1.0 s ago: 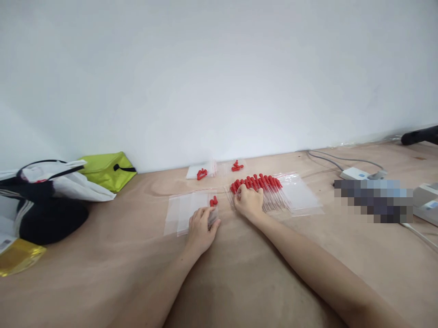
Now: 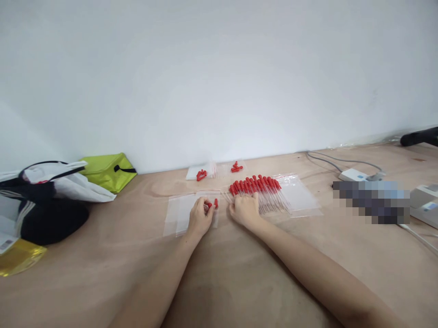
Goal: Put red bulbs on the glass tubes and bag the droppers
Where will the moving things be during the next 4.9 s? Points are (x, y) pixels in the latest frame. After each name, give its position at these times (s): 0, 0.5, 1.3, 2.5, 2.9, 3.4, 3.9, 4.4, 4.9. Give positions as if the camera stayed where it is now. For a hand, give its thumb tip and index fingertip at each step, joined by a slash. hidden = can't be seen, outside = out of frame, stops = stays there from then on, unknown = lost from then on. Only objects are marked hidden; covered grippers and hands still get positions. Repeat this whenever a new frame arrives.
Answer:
red rubber bulb: (207, 208) (219, 225) (226, 226) (227, 234) (229, 205) (229, 192) stops
clear glass tube: (227, 202) (241, 215) (238, 225) (236, 232) (237, 212) (233, 198) hidden hidden hidden
red rubber bulb: (216, 203) (216, 203) (216, 203) (216, 203) (216, 203) (216, 203) (213, 200) (218, 218) (224, 228)
clear glass tube: hidden hidden hidden hidden hidden hidden (223, 194) (239, 208) (239, 224)
left hand: (212, 205)/(210, 204) (222, 225)/(220, 225) (228, 227)/(231, 228) (230, 233)/(231, 235) (218, 220)/(217, 208) (218, 221)/(218, 216) (216, 201)/(213, 203) (219, 218)/(219, 213) (226, 229)/(227, 228)
right hand: (233, 204)/(237, 206) (259, 220)/(247, 217) (246, 225)/(238, 226) (243, 231)/(241, 236) (242, 217)/(243, 222) (232, 200)/(232, 200) (227, 197)/(229, 199) (246, 209)/(241, 209) (250, 225)/(244, 227)

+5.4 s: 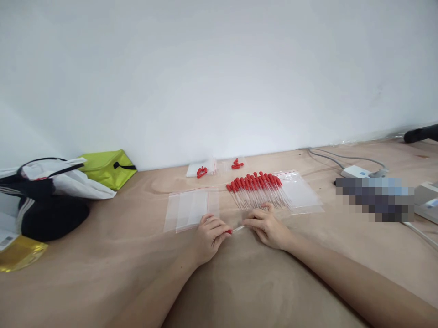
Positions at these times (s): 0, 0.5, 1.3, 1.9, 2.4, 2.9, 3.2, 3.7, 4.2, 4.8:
red rubber bulb: (229, 231) (229, 234) (227, 234) (236, 189) hidden hidden hidden hidden hidden hidden
clear glass tube: (240, 228) (239, 230) (235, 232) (242, 197) hidden hidden hidden hidden hidden hidden
clear zip bag: (206, 208) (206, 208) (206, 208) (206, 208) (206, 208) (234, 215) (236, 238) (237, 243) stops
left hand: (229, 231)/(233, 233) (231, 233)/(233, 238) (230, 232)/(231, 235) (217, 218)/(214, 207) (210, 216)/(212, 207) (214, 222)/(225, 217) (227, 258)/(237, 238) (228, 265)/(240, 243) stops
right hand: (253, 224)/(241, 227) (248, 226)/(242, 230) (240, 230)/(241, 237) (243, 198)/(242, 198) (239, 195)/(241, 196) (258, 221)/(257, 218) (259, 235)/(253, 234) (259, 242)/(253, 236) (263, 247)/(255, 242) (261, 274)/(243, 249)

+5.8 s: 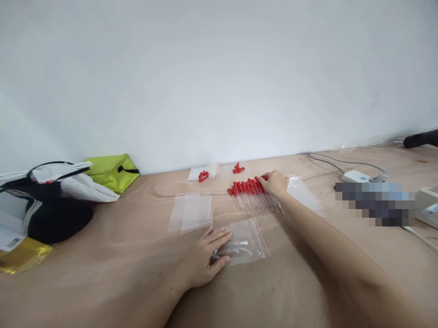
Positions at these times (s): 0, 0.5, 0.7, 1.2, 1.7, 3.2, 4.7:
glass dropper with red bulb: (265, 183) (282, 210) (274, 216) (252, 233) (244, 240) stops
glass dropper with red bulb: hidden hidden hidden hidden (271, 191) (252, 229) (243, 232)
left hand: (227, 259)/(234, 236) (232, 253)/(237, 231) (231, 252)/(236, 231) (232, 253)/(237, 230) (226, 249)/(232, 237) (223, 249)/(228, 229) (221, 249)/(225, 232)
right hand: (260, 176)/(263, 178) (291, 193)/(289, 198) (283, 201)/(283, 207) (261, 231)/(262, 230) (267, 189)/(265, 192) (262, 224)/(263, 226) (294, 196)/(293, 197)

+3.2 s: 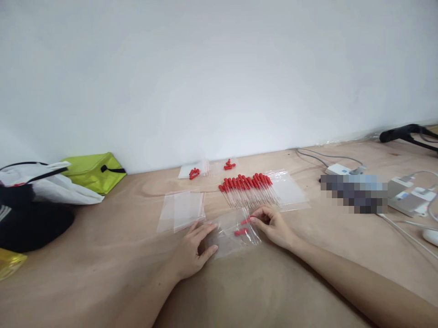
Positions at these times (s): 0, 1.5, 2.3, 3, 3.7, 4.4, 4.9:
glass dropper with red bulb: (242, 224) (233, 228) (233, 228) (233, 228) (233, 228) hidden hidden
glass dropper with red bulb: hidden (270, 202) (237, 230) (235, 232) (235, 232) hidden hidden
glass dropper with red bulb: hidden hidden hidden (256, 186) (264, 202) (239, 221) (231, 223)
left hand: (214, 246)/(218, 226) (212, 245)/(216, 229) (213, 246)/(216, 228) (215, 246)/(217, 235) (214, 247)/(218, 230) stops
right hand: (251, 219)/(253, 221) (281, 190)/(281, 191) (243, 220)/(243, 226) (254, 186)/(254, 180) (263, 198)/(273, 191) (246, 216)/(248, 215) (245, 182)/(246, 177)

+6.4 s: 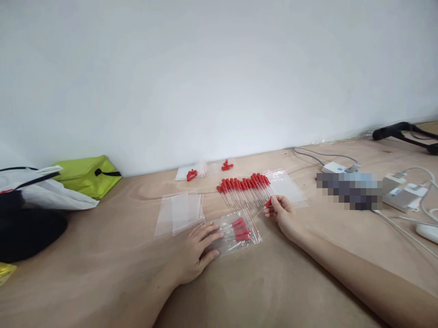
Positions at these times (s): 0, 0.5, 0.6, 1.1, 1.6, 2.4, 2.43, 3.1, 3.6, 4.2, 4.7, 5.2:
clear zip bag: (234, 233) (234, 232) (233, 232) (231, 234) (233, 242) (219, 212) (218, 210) (205, 207) stops
clear zip bag: (188, 212) (188, 212) (188, 212) (188, 212) (188, 212) (184, 209) (184, 209) (206, 242) (216, 264) (231, 237) stops
glass dropper with red bulb: (261, 210) (254, 214) (247, 221) (237, 229) hidden hidden hidden hidden hidden hidden hidden hidden
glass dropper with red bulb: hidden hidden hidden hidden hidden hidden hidden hidden (239, 183) (250, 176) (266, 213) (255, 218)
left hand: (216, 251)/(225, 237) (216, 251)/(223, 232) (216, 251)/(222, 230) (217, 251)/(222, 230) (220, 249)/(221, 234) (184, 220)/(185, 217) (182, 219)/(184, 217) (211, 242)/(213, 232) (211, 281)/(225, 254) (233, 250)/(237, 232) (233, 254)/(237, 235) (234, 252)/(237, 229)
right hand: (271, 197)/(271, 202) (264, 203)/(265, 208) (258, 210)/(260, 213) (246, 227)/(249, 232) (245, 228)/(246, 215) (232, 208)/(232, 211) (229, 207)/(229, 210) (236, 199)/(235, 201) (235, 180)/(236, 182) (250, 169)/(250, 167) (272, 198)/(273, 196) (265, 204)/(267, 203)

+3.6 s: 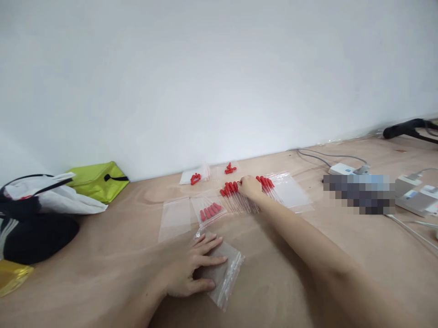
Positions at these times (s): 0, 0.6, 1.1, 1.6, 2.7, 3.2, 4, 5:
clear zip bag: (219, 269) (234, 242) (234, 242) (234, 240) (240, 238) stops
glass dropper with red bulb: (243, 186) (253, 179) (270, 217) (259, 222) (243, 241) stops
glass dropper with red bulb: hidden hidden hidden hidden hidden (251, 185) (276, 206) (246, 230)
left hand: (215, 286)/(229, 259) (237, 255)/(241, 236) (237, 259)/(241, 239) (238, 257)/(241, 233) (228, 256)/(234, 243) (228, 254)/(236, 245) (226, 252)/(238, 245) (227, 254)/(235, 234)
right hand: (239, 183)/(240, 185) (253, 172)/(254, 170) (277, 201)/(278, 199) (268, 207)/(271, 206) (259, 227)/(260, 233) (248, 185)/(248, 185) (286, 191)/(288, 192) (254, 223)/(257, 227)

